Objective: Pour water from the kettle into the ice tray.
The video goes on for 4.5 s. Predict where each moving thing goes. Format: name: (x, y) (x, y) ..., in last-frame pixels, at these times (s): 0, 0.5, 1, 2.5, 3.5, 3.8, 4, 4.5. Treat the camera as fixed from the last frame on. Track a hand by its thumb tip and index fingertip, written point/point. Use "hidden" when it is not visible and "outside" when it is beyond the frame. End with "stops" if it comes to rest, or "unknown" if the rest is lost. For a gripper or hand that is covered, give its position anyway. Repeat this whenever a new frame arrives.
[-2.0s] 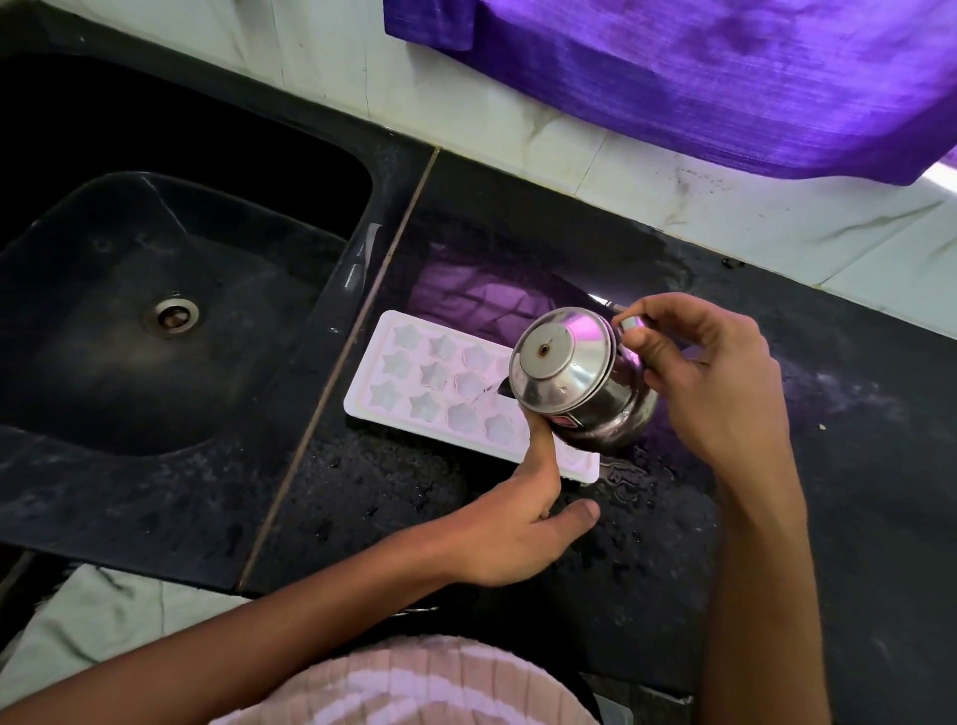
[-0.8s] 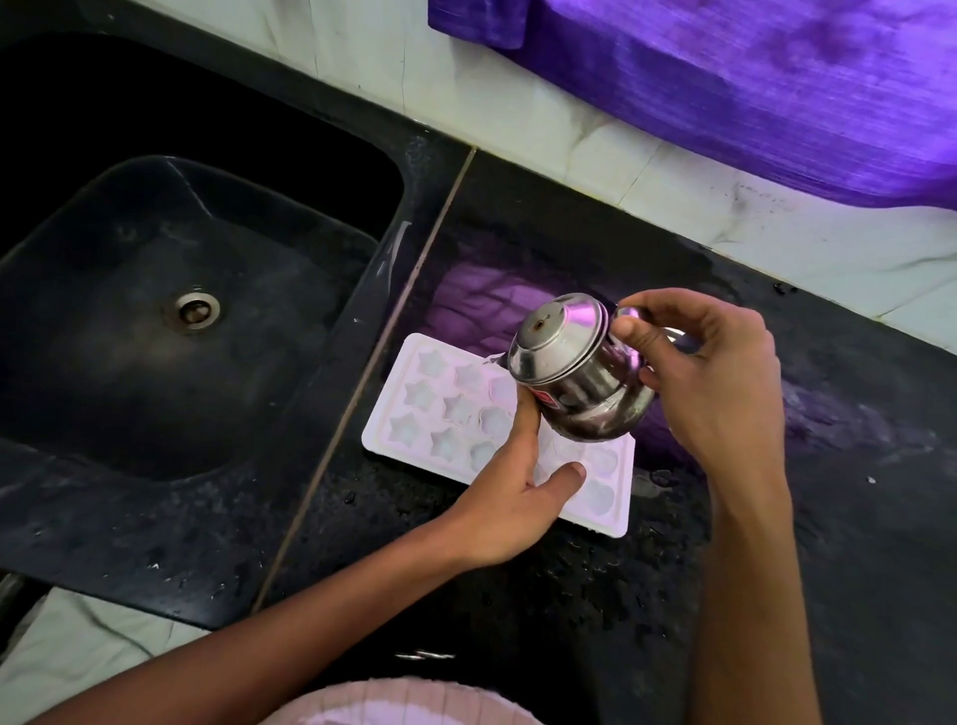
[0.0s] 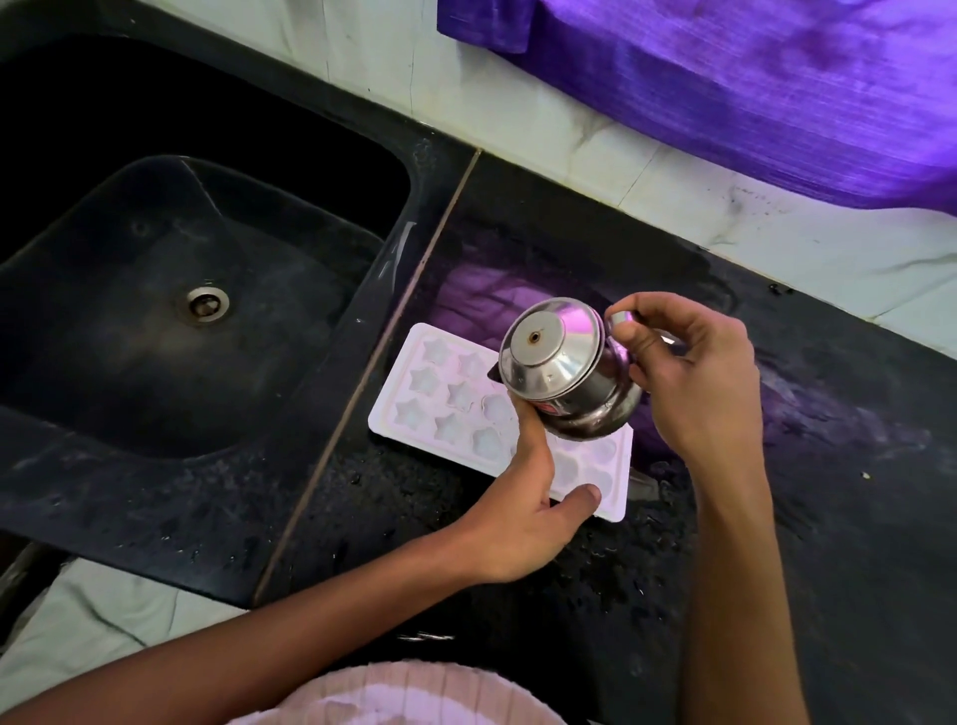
small steel kettle with lid: (568, 369) (571, 375) (573, 373) (566, 392) (563, 349) (544, 335) (538, 333) (534, 332)
left hand: (595, 482)/(525, 369) (593, 487)/(534, 376) (593, 485)/(538, 373) (609, 517)/(529, 393) (595, 462)/(512, 342) (565, 438)/(497, 338) (559, 433)/(496, 337) (556, 430)/(496, 337)
right hand: (618, 318)/(607, 311) (615, 320)/(605, 316) (618, 318)/(607, 312) (607, 327)/(598, 329) (615, 293)/(614, 286) (578, 279)/(580, 263) (566, 272)/(571, 256) (556, 269)/(564, 248)

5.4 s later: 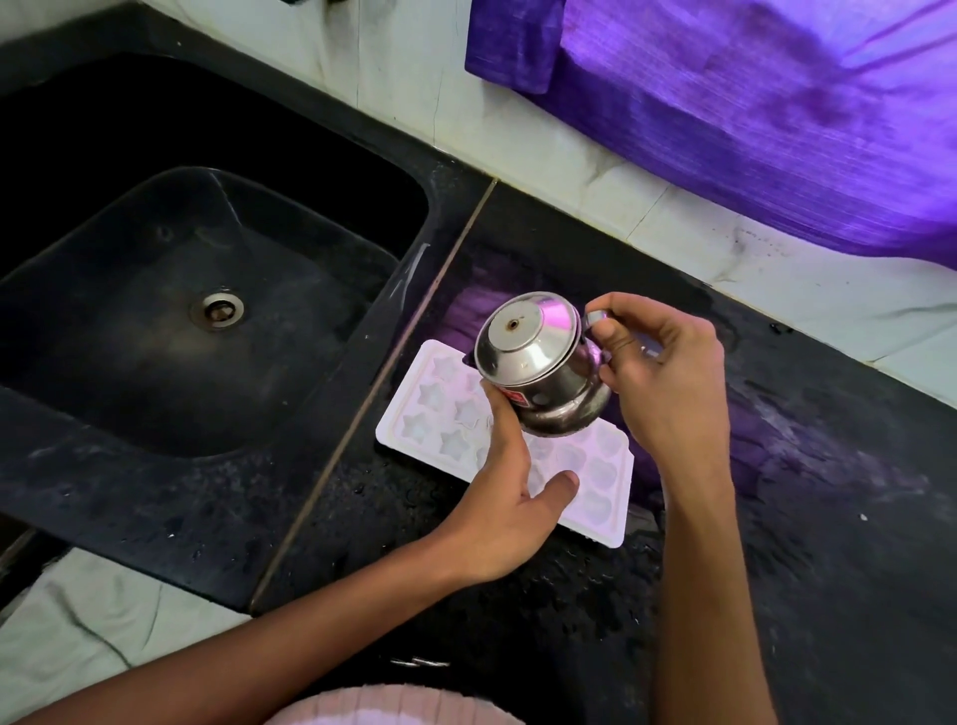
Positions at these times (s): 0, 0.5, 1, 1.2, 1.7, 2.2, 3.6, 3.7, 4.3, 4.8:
small steel kettle with lid: (543, 363) (528, 376) (524, 375) (526, 374) (517, 390) (507, 407) (524, 361) (529, 348) (550, 246) (542, 231)
left hand: (581, 472)/(500, 360) (564, 478)/(499, 374) (563, 476)/(501, 375) (571, 476)/(501, 371) (577, 486)/(480, 379) (568, 496)/(486, 397) (574, 464)/(474, 352) (571, 447)/(481, 340) (535, 305)/(523, 250) (515, 289)/(507, 238)
right hand: (595, 315)/(578, 304) (567, 312)/(545, 307) (563, 309)/(543, 302) (569, 311)/(550, 307) (570, 325)/(548, 318) (543, 328)/(524, 334) (593, 319)/(571, 317) (597, 314)/(577, 310) (601, 270)/(588, 250) (585, 261)/(576, 239)

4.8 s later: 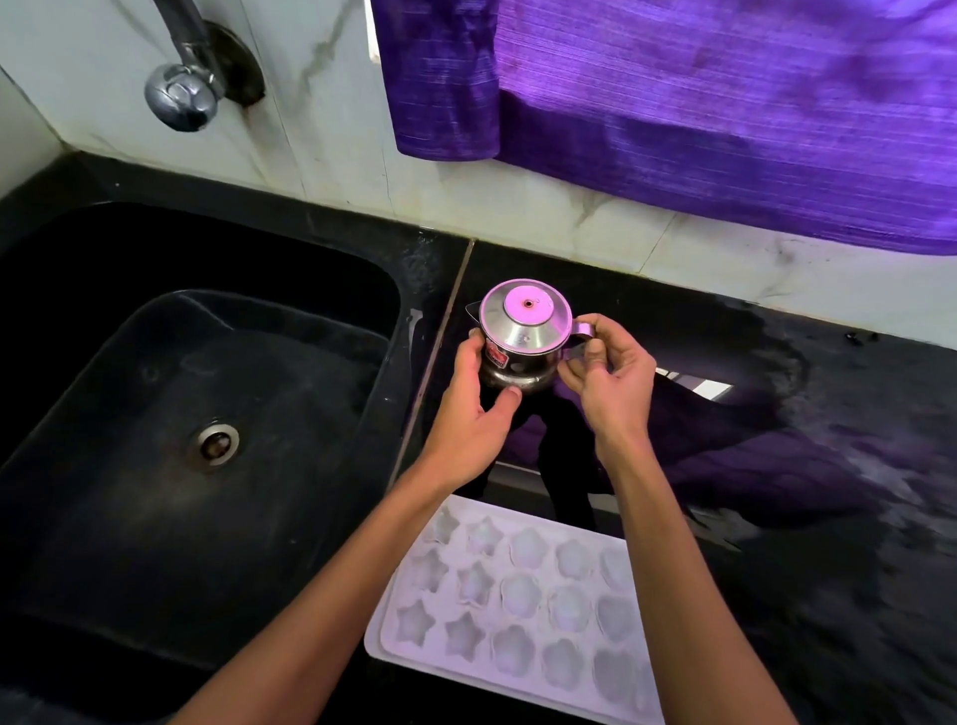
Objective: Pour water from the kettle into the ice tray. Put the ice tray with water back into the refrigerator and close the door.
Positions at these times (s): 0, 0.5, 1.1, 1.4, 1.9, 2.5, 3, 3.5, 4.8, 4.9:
small steel kettle with lid: (523, 335) (520, 341) (525, 379) (525, 379) (525, 379) (525, 379) hidden hidden hidden hidden
white ice tray: (535, 607) (535, 607) (535, 607) (541, 599) (527, 603) outside outside hidden hidden hidden
left hand: (510, 393)/(490, 331) (504, 401)/(487, 340) (365, 553)/(380, 511) (374, 598)/(394, 543) (354, 619)/(370, 560) outside unknown
right hand: (589, 339)/(571, 320) (586, 348)/(571, 324) (710, 587)/(705, 549) (687, 666)/(675, 623) (674, 651)/(659, 606) (421, 668)/(397, 622) outside unknown

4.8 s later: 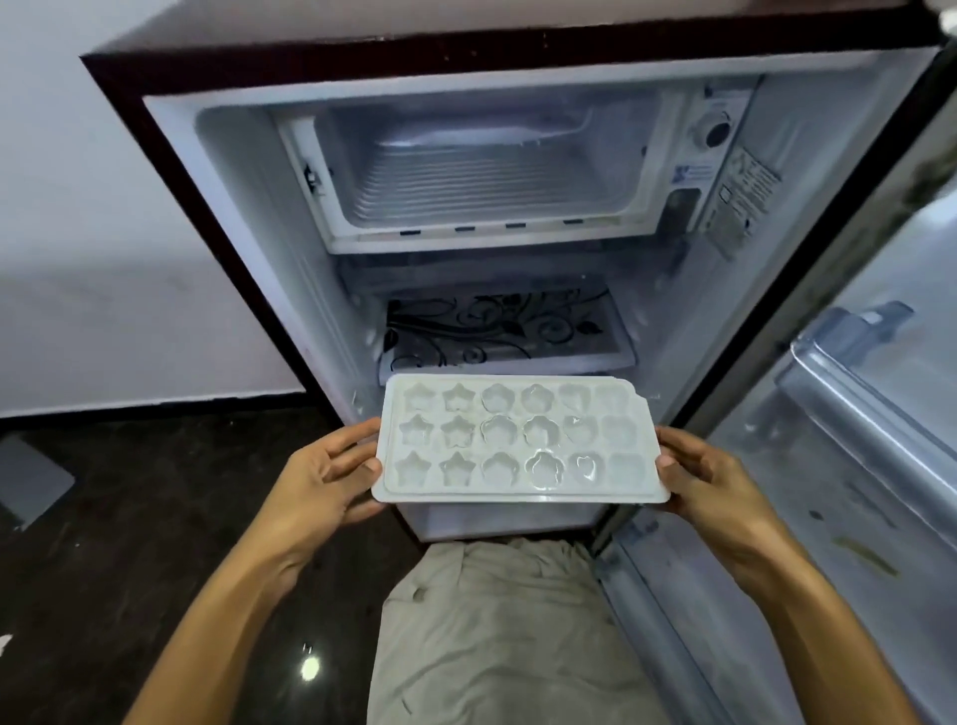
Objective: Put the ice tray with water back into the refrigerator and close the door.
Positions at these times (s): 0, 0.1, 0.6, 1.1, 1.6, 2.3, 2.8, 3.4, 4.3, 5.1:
white ice tray: (517, 437) (522, 405) (503, 231) (480, 168) (484, 163) stops
maroon refrigerator door: (830, 516) (830, 516) (830, 516) (830, 516) (830, 516) (830, 516) (830, 516) (830, 516) (830, 516) (821, 567)
left hand: (378, 460)/(388, 417) (384, 424)/(392, 384) (369, 246)/(380, 221) (390, 173)/(396, 162) (386, 171)/(386, 151) (409, 183)/(394, 152) (495, 374)/(485, 331) outside/(834, 670) unknown
right hand: (657, 455)/(639, 428) (656, 417)/(636, 394) (632, 230)/(612, 221) (561, 159)/(551, 153) (559, 147)/(561, 143) (579, 192)/(569, 184) (620, 405)/(627, 334) outside unknown

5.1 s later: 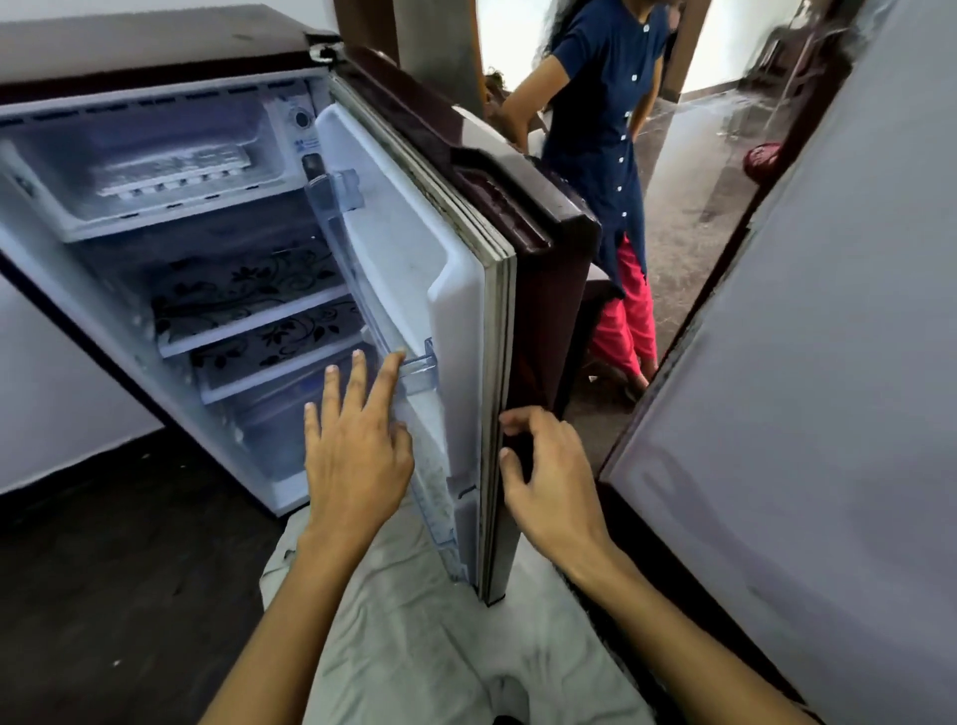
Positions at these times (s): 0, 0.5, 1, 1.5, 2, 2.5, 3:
maroon refrigerator door: (441, 329) (337, 350) (256, 340) (220, 280) (183, 245) (157, 233) (131, 236)
left hand: (395, 417)/(388, 341) (250, 551)/(225, 479) (179, 519)/(141, 457) (127, 420)/(97, 400) (60, 369)/(59, 358) (49, 346)/(45, 334) (53, 350)/(51, 344)
right hand: (507, 448)/(501, 418) (277, 517)/(262, 491) (214, 424)/(242, 358) (62, 367)/(68, 339) (4, 326)/(12, 301) outside/(14, 282) (13, 315)/(29, 285)

